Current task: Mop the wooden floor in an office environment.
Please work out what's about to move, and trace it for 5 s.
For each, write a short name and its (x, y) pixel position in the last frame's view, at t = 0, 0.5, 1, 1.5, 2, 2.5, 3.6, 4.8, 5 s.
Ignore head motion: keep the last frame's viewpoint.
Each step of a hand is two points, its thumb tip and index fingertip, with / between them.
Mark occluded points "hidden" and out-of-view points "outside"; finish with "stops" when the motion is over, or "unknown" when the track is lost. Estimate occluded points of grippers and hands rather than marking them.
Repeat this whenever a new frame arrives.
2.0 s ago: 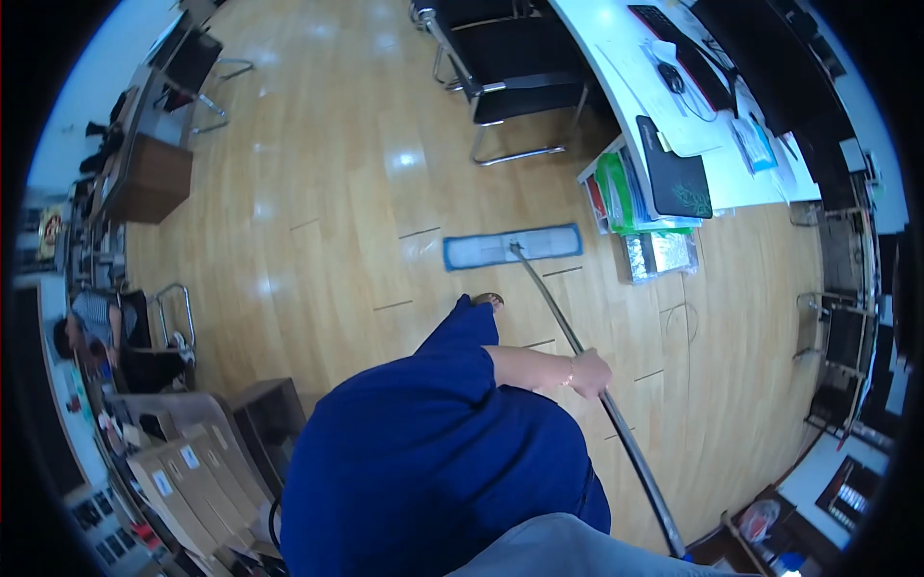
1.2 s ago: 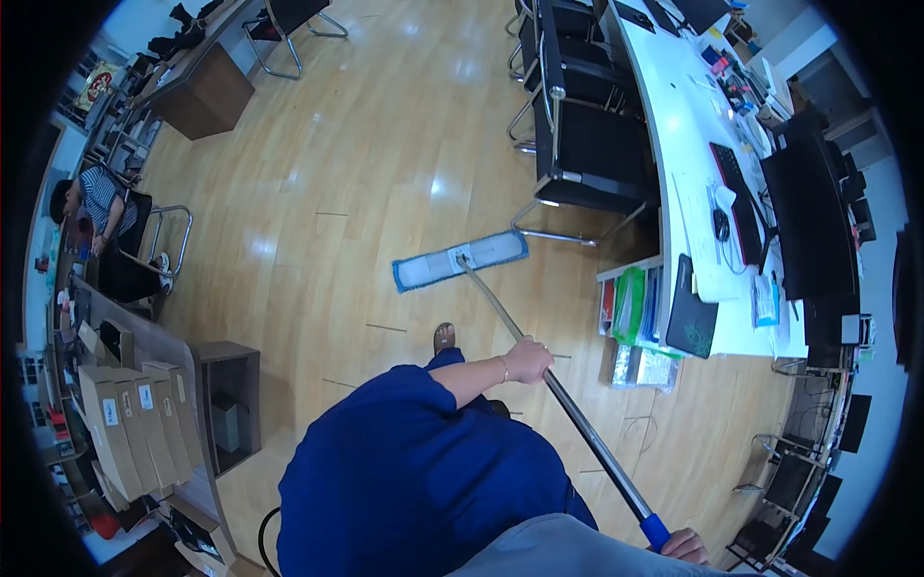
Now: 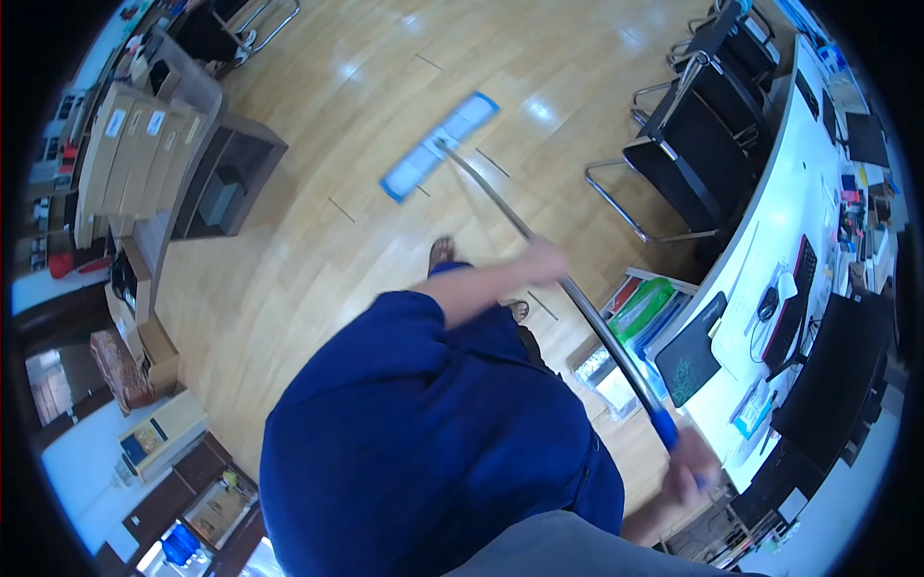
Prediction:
flat mop with blue head and metal pole: (442, 146) (448, 262) (230, 320) (250, 447) (283, 475) (449, 376) (247, 495) (305, 383) (285, 355)
left hand: (551, 278)/(548, 272) (594, 406)/(592, 394) (344, 282)/(335, 284) (314, 401)/(314, 408) (411, 423)/(403, 427) (606, 431)/(603, 425) (307, 453)/(307, 459) (462, 436)/(459, 428) (428, 397)/(424, 392)
right hand: (684, 476)/(681, 474) outside (341, 479)/(358, 474) (306, 487)/(315, 479) outside outside outside (515, 560)/(522, 546) (446, 567)/(453, 556)

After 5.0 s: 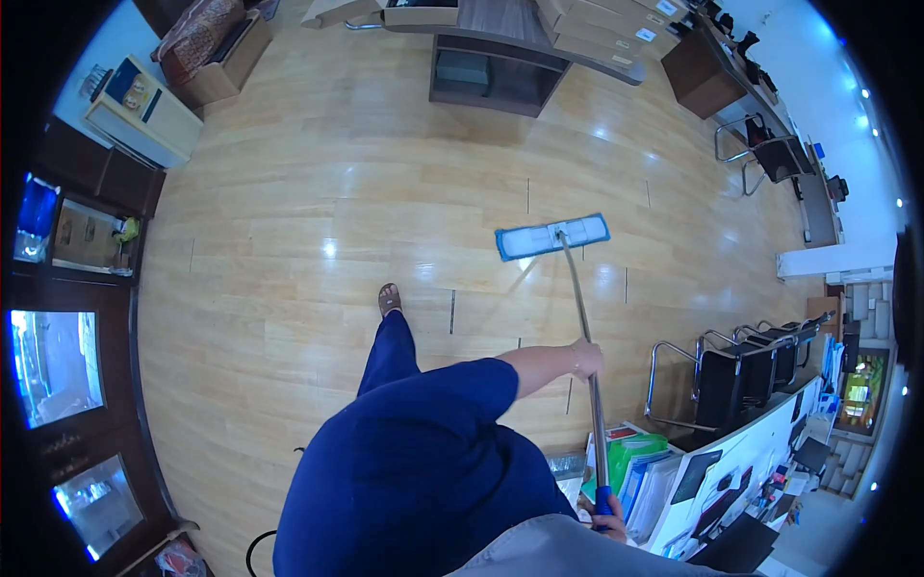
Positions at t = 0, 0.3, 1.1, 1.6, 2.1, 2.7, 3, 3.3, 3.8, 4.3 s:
flat mop with blue head and metal pole: (559, 237) (517, 155) (168, 253) (123, 344) (97, 204) (175, 69) (206, 48) (211, 42) outside outside
left hand: (585, 380)/(586, 374) (574, 292)/(574, 290) (267, 258)/(257, 267) (194, 327)/(190, 329) (180, 200)/(176, 199) (203, 110)/(204, 102) (119, 127)/(132, 141) (121, 117)/(133, 126) (192, 35)/(198, 43) outside/(236, 2)
right hand: (591, 537)/(597, 527) (576, 427)/(574, 436) (209, 330)/(222, 328) (147, 315)/(154, 320) (62, 254)/(74, 233) (144, 133)/(153, 113) (178, 142)/(182, 136) (180, 132)/(183, 131) (228, 53)/(230, 52) (255, 12)/(256, 12)

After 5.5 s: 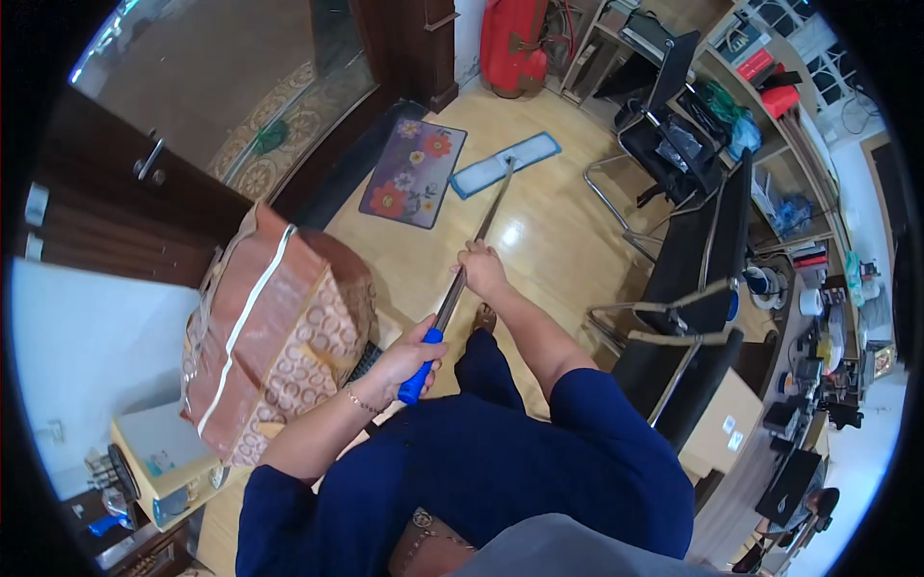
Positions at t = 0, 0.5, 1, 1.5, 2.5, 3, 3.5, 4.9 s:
flat mop with blue head and metal pole: (510, 163) (532, 80) (514, 118) (444, 285) (460, 283) (577, 218) (566, 295) (552, 480)
left hand: (445, 352)/(433, 321) (500, 190)/(486, 187) (445, 326)/(439, 312) outside outside (425, 474)/(424, 434) (352, 521)/(356, 488) outside
right hand: (458, 275)/(463, 265) (507, 167)/(505, 162) (477, 255)/(475, 249) (404, 487)/(405, 478) (390, 486)/(392, 480) (479, 356)/(480, 353) (434, 420)/(435, 413) (397, 538)/(405, 531)

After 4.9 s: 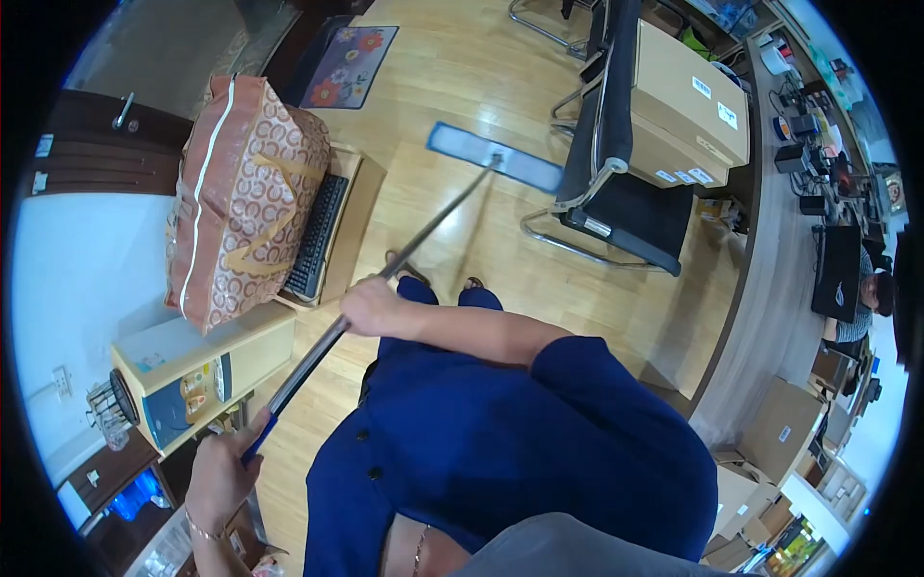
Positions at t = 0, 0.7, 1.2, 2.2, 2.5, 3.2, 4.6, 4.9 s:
flat mop with blue head and metal pole: (495, 159) (448, 252) (403, 437) (572, 446) (551, 499) (608, 467) (492, 572) outside
left hand: (258, 456)/(266, 408) (321, 490)/(328, 463) outside outside/(439, 576) outside (454, 574)/(462, 548) outside outside
right hand: (353, 322)/(362, 313) (371, 375)/(376, 361) (337, 499)/(343, 492) (473, 495)/(476, 489) (426, 534)/(432, 526) (508, 486)/(510, 476) (409, 521)/(421, 518) (415, 572)/(424, 570)

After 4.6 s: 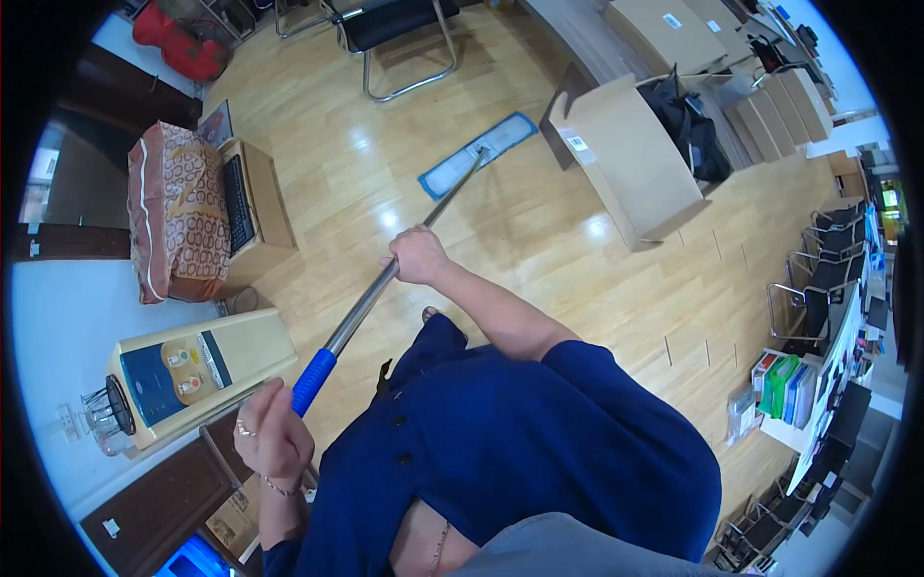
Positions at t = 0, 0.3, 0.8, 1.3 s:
flat mop with blue head and metal pole: (481, 153) (581, 314) (609, 431) (568, 283)
left hand: (279, 403)/(281, 384) outside (686, 497)/(689, 484) (622, 438)/(619, 427)
right hand: (385, 263)/(405, 260) (450, 332)/(469, 332) (729, 572)/(752, 535) (675, 523)/(672, 529)

